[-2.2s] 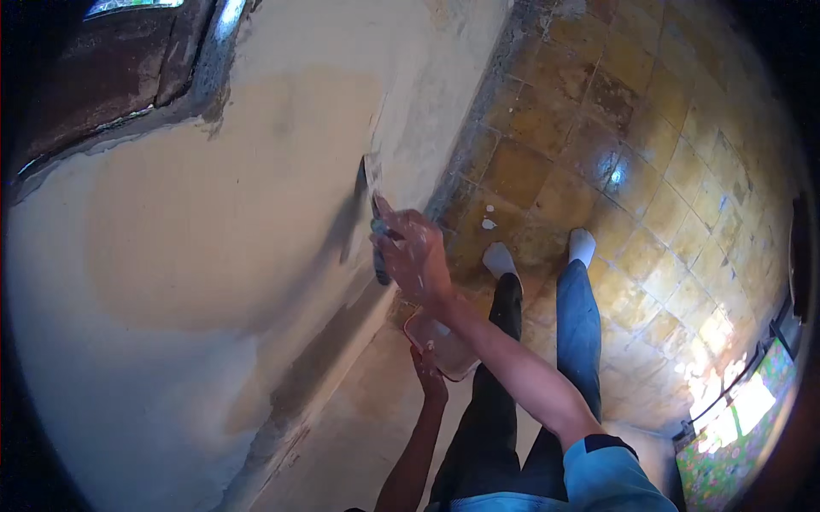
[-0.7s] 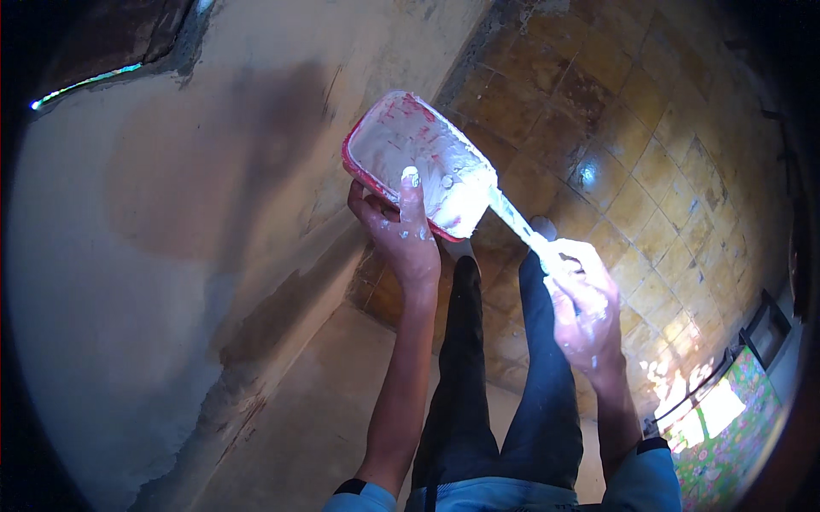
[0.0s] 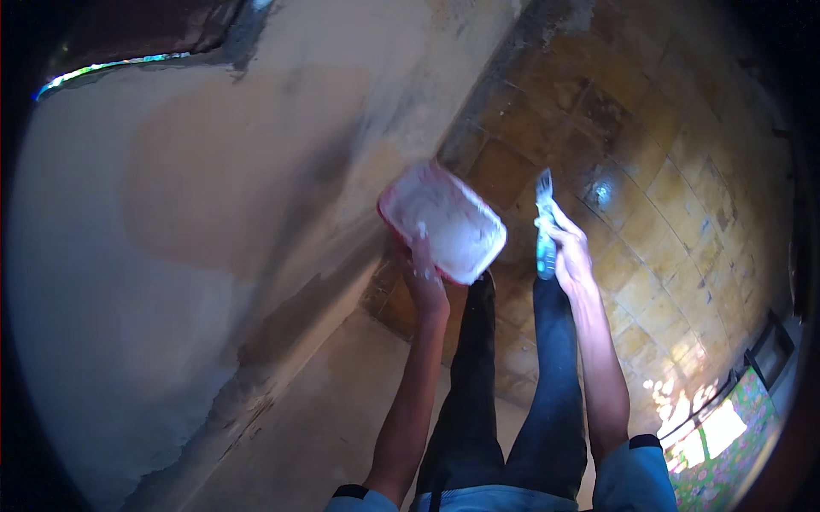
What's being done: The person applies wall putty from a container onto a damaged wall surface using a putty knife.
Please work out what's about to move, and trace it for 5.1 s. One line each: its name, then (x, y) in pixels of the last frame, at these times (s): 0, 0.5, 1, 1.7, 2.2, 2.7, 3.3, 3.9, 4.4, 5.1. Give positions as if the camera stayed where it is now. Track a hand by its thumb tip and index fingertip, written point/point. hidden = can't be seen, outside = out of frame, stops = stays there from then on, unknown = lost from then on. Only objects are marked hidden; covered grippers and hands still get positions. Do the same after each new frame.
red plastic putty container: (442, 223) (429, 323) (417, 319) (412, 336) (411, 343) (419, 341) (411, 344) stops
putty knife with green and black handle: (545, 224) (366, 149) (353, 172) (355, 234) (350, 220) (357, 195) (360, 218) (353, 202) (356, 213) (295, 218)
left hand: (415, 231)/(401, 218) (410, 326)/(409, 327) (400, 323)/(399, 321) (396, 337)/(395, 335) (394, 346)/(394, 344) (400, 347)/(400, 345) (393, 350)/(393, 347) (394, 354)/(394, 349) (396, 354)/(395, 349) (390, 353)/(389, 347)
right hand: (545, 227)/(548, 202) (363, 166)/(373, 129) (354, 191)/(355, 166) (359, 245)/(360, 229) (354, 230)/(357, 210) (363, 207)/(366, 173) (352, 230)/(357, 209) (359, 220)/(358, 179) (357, 230)/(356, 183) (296, 240)/(297, 178)

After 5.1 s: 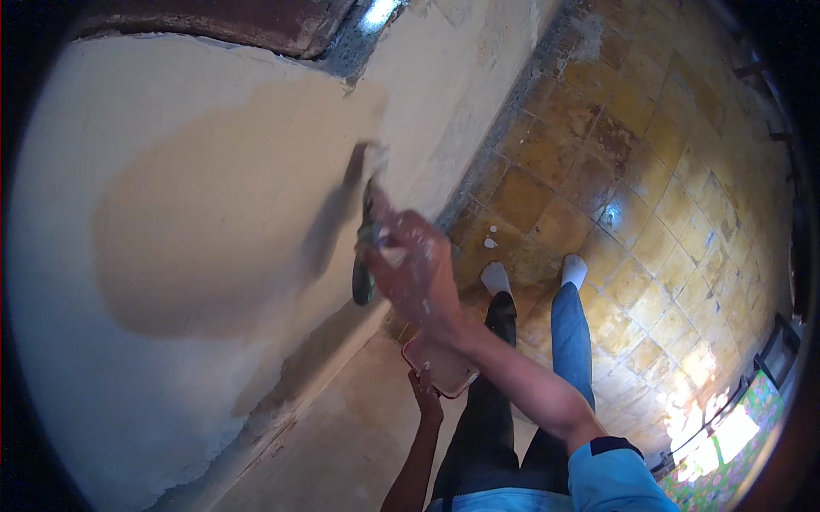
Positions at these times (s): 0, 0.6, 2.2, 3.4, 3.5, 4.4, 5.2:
red plastic putty container: (441, 365) (465, 342) hidden (528, 463) (555, 374) (411, 392) (411, 386)
putty knife with green and black handle: (369, 228) (559, 340) hidden (621, 265) (697, 327) (394, 188) (373, 213)
left hand: (423, 369)/(420, 364) (439, 350)/(424, 325) unknown
right hand: (366, 250)/(376, 190) (588, 357)/(547, 318) unknown

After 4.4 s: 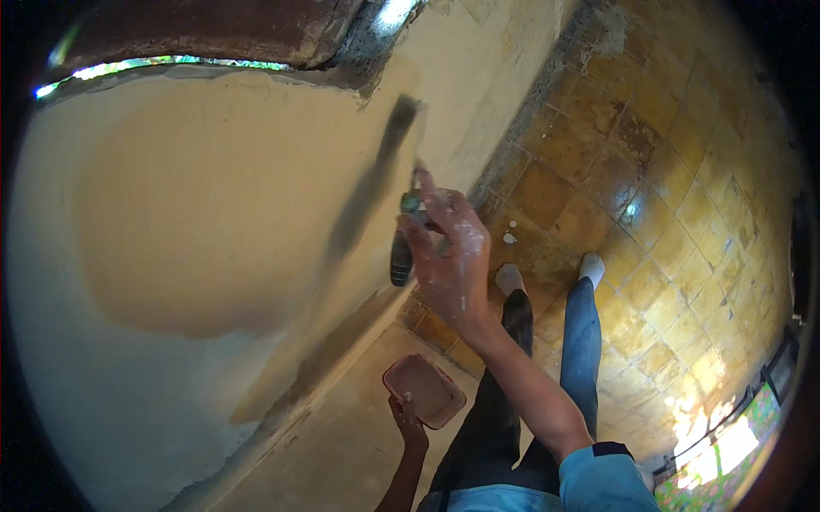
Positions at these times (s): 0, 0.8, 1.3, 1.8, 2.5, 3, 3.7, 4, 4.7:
red plastic putty container: (424, 390) (425, 384) (426, 384) (464, 293) (479, 229) (460, 341) (468, 349) (478, 341) (465, 354)
putty knife with green and black handle: (411, 198) (390, 225) (379, 217) (538, 309) (578, 335) (426, 207) (400, 187) (379, 264) (392, 184)
left hand: (406, 397)/(402, 388) (405, 389)/(399, 377) (409, 389)/(403, 378) (441, 303)/(428, 283) (443, 244)/(428, 226) (443, 344)/(431, 335) (452, 350)/(440, 340) (451, 355)/(434, 341) (455, 354)/(444, 345)
right hand: (414, 223)/(422, 178) (394, 249)/(396, 203) (378, 244)/(380, 194) (567, 331)/(536, 296) (591, 360)/(583, 333) (425, 224)/(449, 158) (400, 216)/(409, 154) (382, 289)/(379, 242) (389, 214)/(402, 147)

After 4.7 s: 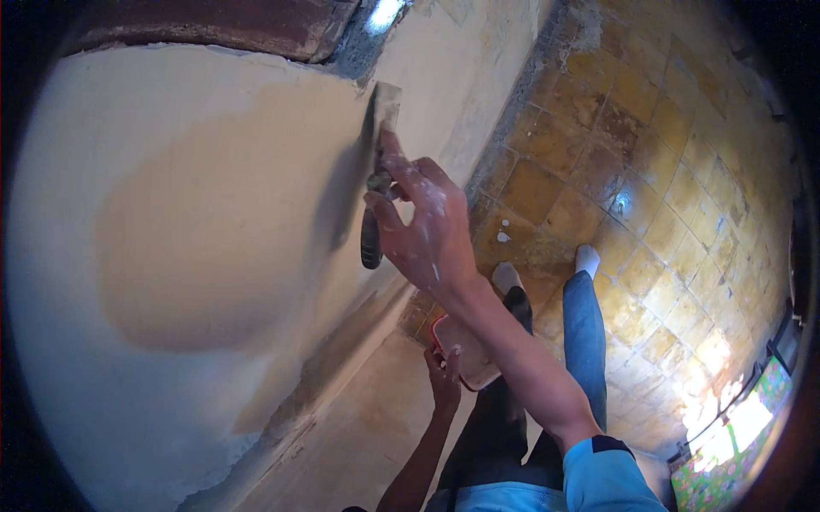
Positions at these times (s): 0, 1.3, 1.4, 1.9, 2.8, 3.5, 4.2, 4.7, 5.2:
red plastic putty container: (464, 351) (467, 343) (473, 335) (466, 339) (465, 354) (467, 350) (481, 350) stops
putty knife with green and black handle: (379, 177) (347, 288) (366, 263) (358, 283) (391, 212) (412, 185) (406, 200) (424, 136) (439, 127)
right hand: (378, 206)/(386, 140) (352, 303)/(345, 250) (371, 280)/(365, 225) (372, 297)/(360, 246) (391, 233)/(394, 198) (415, 202)/(416, 172) (408, 213)/(409, 175) (428, 154)/(436, 113) (434, 150)/(444, 106)

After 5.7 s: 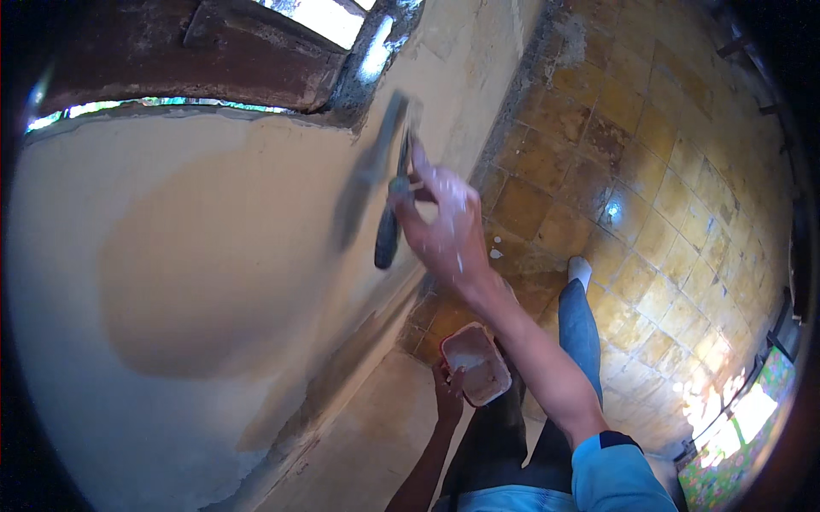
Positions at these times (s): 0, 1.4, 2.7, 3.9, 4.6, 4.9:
red plastic putty container: (475, 365) outside outside (443, 434) (445, 417) (446, 409)
putty knife with green and black handle: (398, 184) hidden hidden (537, 197) (439, 116) (461, 119)
left hand: (460, 369)/(447, 358) outside/(412, 490) outside (424, 442)/(433, 426) unknown

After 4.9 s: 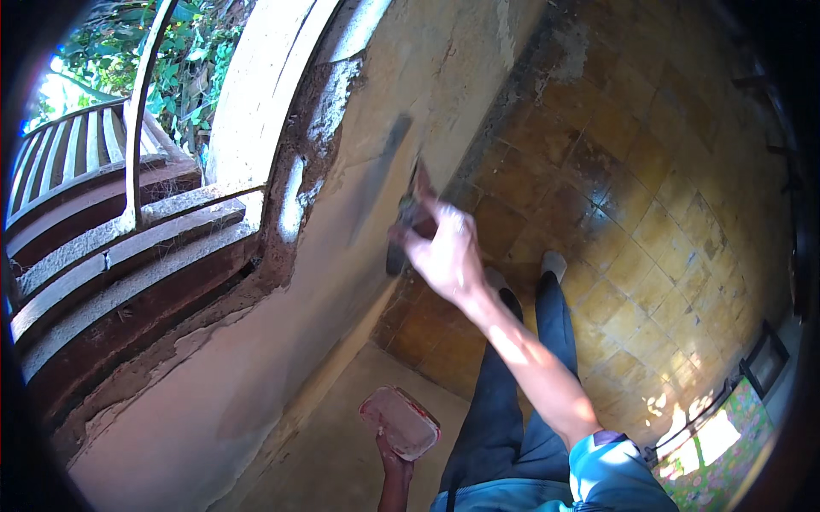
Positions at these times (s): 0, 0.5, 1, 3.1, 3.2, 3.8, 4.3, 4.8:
red plastic putty container: (400, 424) (405, 423) (413, 422) (490, 236) (493, 236) (457, 273) (465, 312) (481, 318)
putty knife with green and black handle: (409, 209) (406, 214) (426, 183) (549, 295) (552, 293) (549, 189) (390, 156) (351, 222)
left hand: (378, 429)/(386, 415) (385, 429)/(394, 416) (391, 430)/(399, 415) (529, 272)/(439, 229) (534, 273)/(446, 228) (442, 276)/(423, 271) (455, 313)/(436, 313) (450, 318)/(429, 309)
right hand: (395, 232)/(418, 169) (398, 239)/(415, 176) (415, 212)/(431, 153) (576, 339)/(568, 301) (565, 337)/(560, 300) (564, 202)/(540, 171) (378, 171)/(391, 159) (354, 266)/(351, 238)

